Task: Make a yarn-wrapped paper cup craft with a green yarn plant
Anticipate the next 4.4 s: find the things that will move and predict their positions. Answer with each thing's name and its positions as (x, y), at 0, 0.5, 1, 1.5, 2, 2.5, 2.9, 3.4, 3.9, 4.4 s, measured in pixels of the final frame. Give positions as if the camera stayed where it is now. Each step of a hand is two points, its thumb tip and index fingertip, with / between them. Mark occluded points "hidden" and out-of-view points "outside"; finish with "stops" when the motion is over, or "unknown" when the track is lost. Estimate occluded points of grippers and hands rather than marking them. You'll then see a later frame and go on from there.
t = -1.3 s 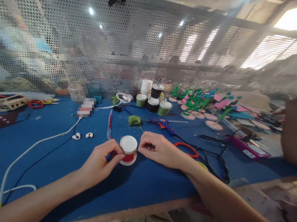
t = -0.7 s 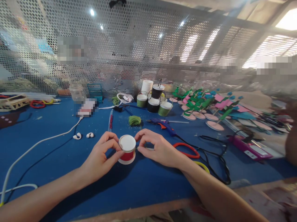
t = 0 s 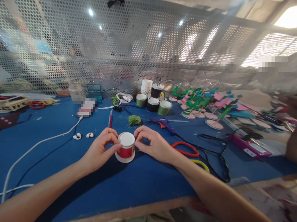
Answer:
red and white paper cup: (126, 148) (127, 152) (127, 152) (127, 152) (125, 156) (123, 161) (122, 159) (120, 160) (121, 159) (123, 137)
left hand: (120, 144)/(118, 147) (122, 142)/(118, 146) (122, 140)/(118, 145) (122, 141)/(121, 136) (122, 140)/(125, 139) (119, 142)/(127, 137) (118, 141)/(126, 136) (123, 142)/(126, 139) (126, 148)/(127, 145) (127, 146)/(125, 131)
right hand: (137, 143)/(139, 146) (137, 141)/(140, 144) (136, 140)/(139, 144) (136, 140)/(139, 145) (135, 141)/(138, 145) (136, 144)/(141, 148) (137, 144)/(137, 145) (126, 161)/(125, 140) (127, 158)/(125, 139) (156, 117)/(156, 115)

